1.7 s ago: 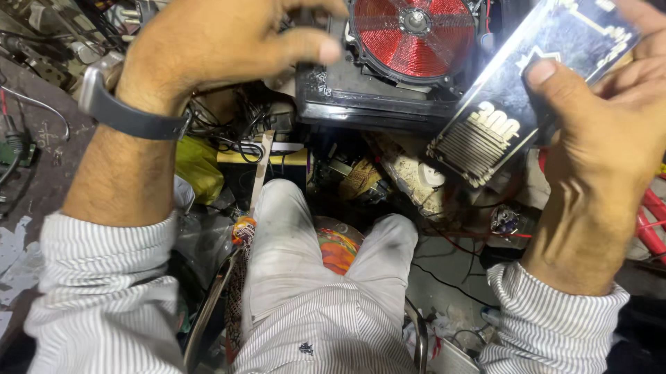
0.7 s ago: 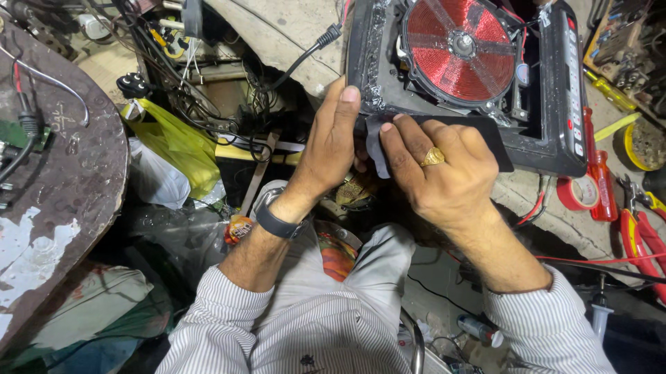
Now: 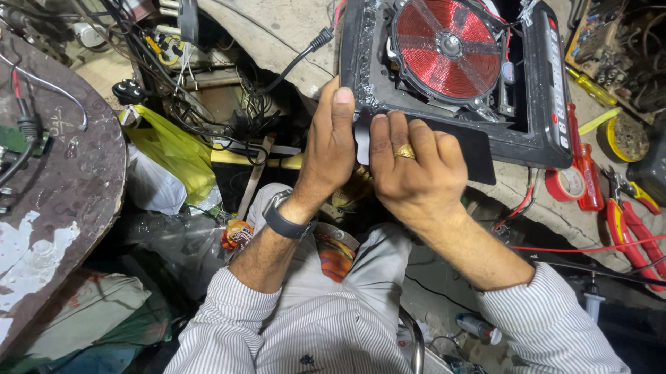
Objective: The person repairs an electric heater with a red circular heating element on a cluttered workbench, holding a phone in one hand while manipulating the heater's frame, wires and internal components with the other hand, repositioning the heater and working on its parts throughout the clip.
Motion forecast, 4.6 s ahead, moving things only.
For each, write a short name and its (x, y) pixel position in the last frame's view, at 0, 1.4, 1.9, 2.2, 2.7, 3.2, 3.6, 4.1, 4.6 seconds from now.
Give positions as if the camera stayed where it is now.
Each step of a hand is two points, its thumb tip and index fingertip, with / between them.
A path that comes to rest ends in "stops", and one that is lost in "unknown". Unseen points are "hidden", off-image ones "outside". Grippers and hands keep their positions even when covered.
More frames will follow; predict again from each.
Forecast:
black induction cooker with exposed red coil: (454, 57) (471, 62) (477, 60) (474, 60) (479, 67) (486, 68) (488, 64) stops
flat black phone-shaped card with gold 300 print: (429, 148) (453, 153) (445, 173) (447, 176) (459, 174) (467, 160) (464, 157) (473, 151) (465, 141)
left hand: (340, 91)/(352, 73) (353, 108)/(355, 87) (353, 111)/(362, 87) (353, 113)/(361, 89) (360, 122)/(359, 93) (377, 104)/(378, 84) (380, 107)/(375, 85) (368, 67)/(372, 70) (368, 73)/(370, 76)
right hand: (384, 137)/(385, 111) (397, 162)/(395, 138) (388, 161)/(396, 142) (393, 169)/(397, 147) (400, 169)/(403, 156) (423, 174)/(419, 157) (420, 161)/(414, 137) (417, 167)/(413, 144) (414, 161)/(407, 135)

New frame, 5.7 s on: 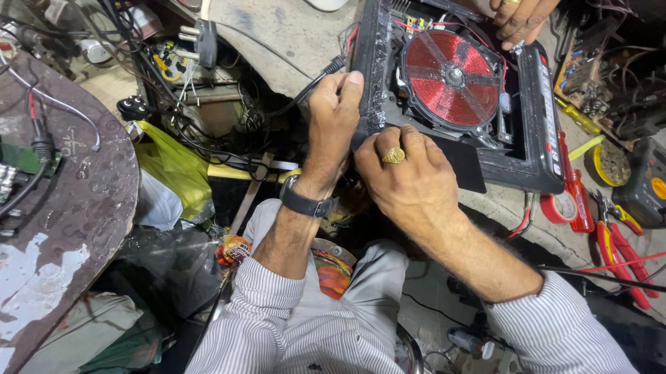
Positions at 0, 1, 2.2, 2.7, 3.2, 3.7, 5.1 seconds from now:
black induction cooker with exposed red coil: (458, 80) (458, 81) (457, 82) (460, 85) (466, 97) stops
flat black phone-shaped card with gold 300 print: (427, 159) (422, 159) (417, 165) (437, 166) (456, 170) (453, 180) (607, 176)
left hand: (356, 75)/(362, 79) (352, 82)/(365, 87) (353, 87)/(364, 100) (362, 123)/(370, 106) (380, 148)/(402, 129) (395, 157)/(417, 140) (426, 157)/(426, 142)
right hand: (375, 160)/(376, 139) (376, 169)/(379, 138) (383, 172)/(379, 142) (403, 174)/(399, 150) (419, 174)/(417, 158) (430, 155)/(436, 160) (570, 177)/(597, 177)

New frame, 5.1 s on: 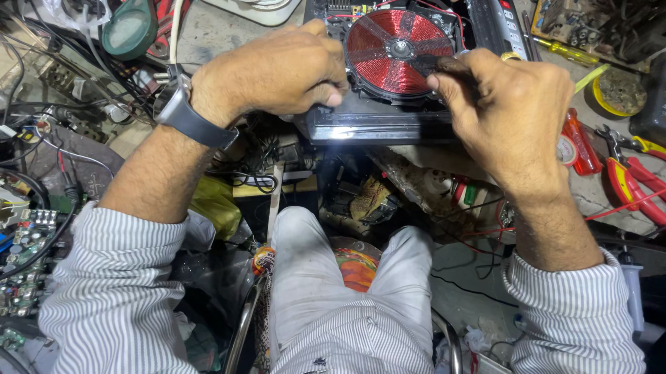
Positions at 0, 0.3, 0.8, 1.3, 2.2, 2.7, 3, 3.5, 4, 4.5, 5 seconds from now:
flat black phone-shaped card with gold 300 print: (458, 68) (463, 75) (497, 94) (494, 134) (488, 141) (490, 140) (486, 136) (482, 136) (479, 138) (481, 132) (482, 130)
left hand: (336, 103)/(336, 91) (334, 108)/(336, 101) (334, 92)/(346, 78) (323, 104)/(332, 95) (342, 86)/(332, 79) (324, 98)/(333, 88) (327, 94)/(332, 89) (323, 90)/(326, 89) (326, 93)/(320, 88) (314, 73)/(332, 62) (326, 74)/(323, 73)
right hand: (429, 79)/(451, 72) (440, 83)/(460, 73) (485, 71)/(493, 69) (506, 84)/(507, 74) (496, 91)/(498, 77) (499, 91)/(502, 73) (494, 89)/(500, 68) (486, 91)/(495, 69) (481, 89)/(488, 69) (482, 81)/(486, 62) (483, 81)/(489, 62)

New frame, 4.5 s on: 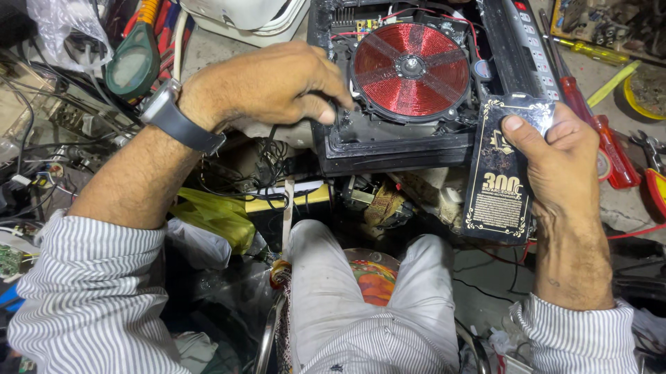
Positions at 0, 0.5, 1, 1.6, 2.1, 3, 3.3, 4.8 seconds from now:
flat black phone-shaped card with gold 300 print: (507, 170) (508, 169) (501, 170) (502, 169) (502, 169) (496, 168) (494, 174) (502, 180)
left hand: (331, 121)/(349, 108) (343, 121)/(339, 119) (351, 108)/(342, 105) (339, 116)/(355, 108) (329, 123)/(329, 118) (309, 121)/(326, 116) (309, 141)/(324, 122) (334, 108)/(329, 106)
right hand: (507, 120)/(509, 98) (507, 120)/(512, 97) (500, 124)/(507, 98) (506, 122)/(512, 99) (504, 123)/(511, 99) (496, 121)/(501, 100) (494, 126)/(500, 104) (504, 134)/(510, 113)

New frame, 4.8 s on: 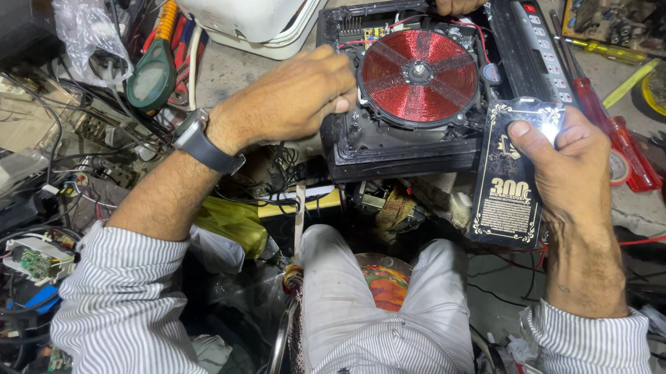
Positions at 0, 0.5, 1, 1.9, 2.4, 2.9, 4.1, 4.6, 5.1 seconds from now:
flat black phone-shaped card with gold 300 print: (514, 173) (515, 173) (516, 173) (517, 173) (520, 173) (538, 176) (533, 252) (533, 269) (510, 280)
left hand: (344, 107)/(339, 105) (338, 124)/(351, 111) (323, 126)/(335, 120) (350, 110)/(351, 110) (350, 103)/(361, 95) unknown
right hand: (515, 127)/(521, 106) (516, 126)/(522, 106) (517, 126)/(523, 106) (519, 126)/(521, 107) (522, 126)/(525, 106) (551, 128)/(550, 109) (543, 205)/(528, 184) (542, 224)/(526, 186) (524, 234)/(510, 211)

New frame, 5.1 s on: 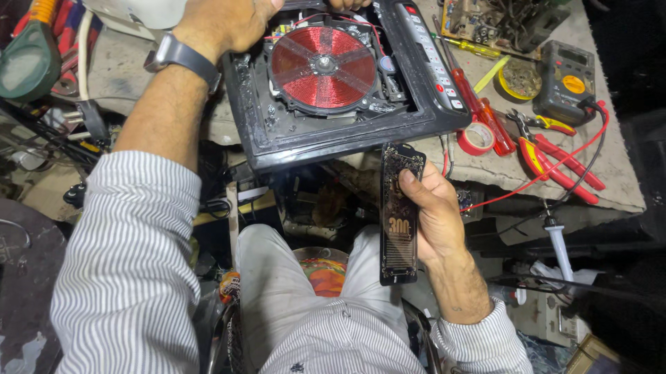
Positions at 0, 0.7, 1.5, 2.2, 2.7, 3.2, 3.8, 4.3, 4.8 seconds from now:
black induction cooker with exposed red coil: (339, 68) (342, 77) (315, 73) (313, 73) (309, 69) (309, 69) (323, 68) (315, 67) (325, 66)
flat black phone-shaped card with gold 300 print: (401, 214) (431, 164) (428, 177) (427, 171) (420, 149) (429, 157) (402, 170) (388, 162) (395, 168)
left hand: (282, 2)/(264, 2) (248, 15)/(197, 15) (201, 93)/(159, 64) (285, 150)/(196, 96) (285, 149)/(190, 95) (285, 149)/(191, 99) (310, 155)/(231, 112) (305, 155)/(224, 112) (225, 13)/outside
right hand: (406, 173)/(396, 158) (436, 124)/(429, 109) (418, 140)/(421, 127) (420, 134)/(423, 121) (418, 111)/(424, 100) (430, 116)/(434, 103) (409, 132)/(415, 119) (398, 121)/(408, 109) (401, 134)/(401, 117)

